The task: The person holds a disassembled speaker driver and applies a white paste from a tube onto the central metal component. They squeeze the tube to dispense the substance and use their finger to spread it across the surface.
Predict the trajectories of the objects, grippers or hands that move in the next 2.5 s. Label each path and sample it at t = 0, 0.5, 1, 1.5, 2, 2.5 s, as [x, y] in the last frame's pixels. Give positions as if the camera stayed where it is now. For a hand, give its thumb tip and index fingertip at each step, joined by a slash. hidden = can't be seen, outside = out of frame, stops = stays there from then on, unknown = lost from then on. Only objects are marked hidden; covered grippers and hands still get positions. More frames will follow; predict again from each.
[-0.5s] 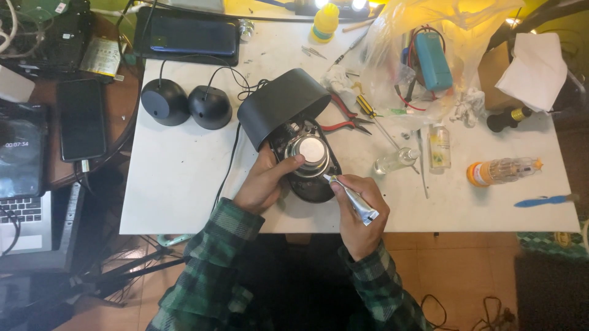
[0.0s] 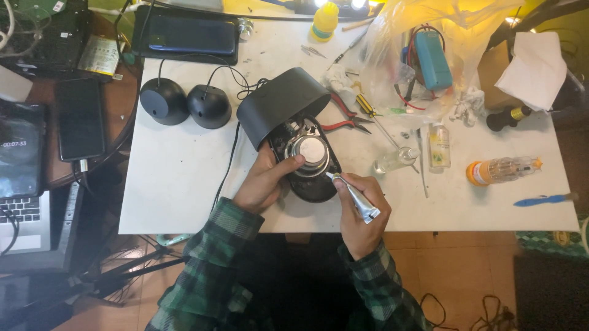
left hand: [313, 159]/[297, 128] [310, 157]/[295, 127] [310, 156]/[295, 127] [307, 149]/[293, 122] [306, 151]/[290, 120] [292, 150]/[287, 118]

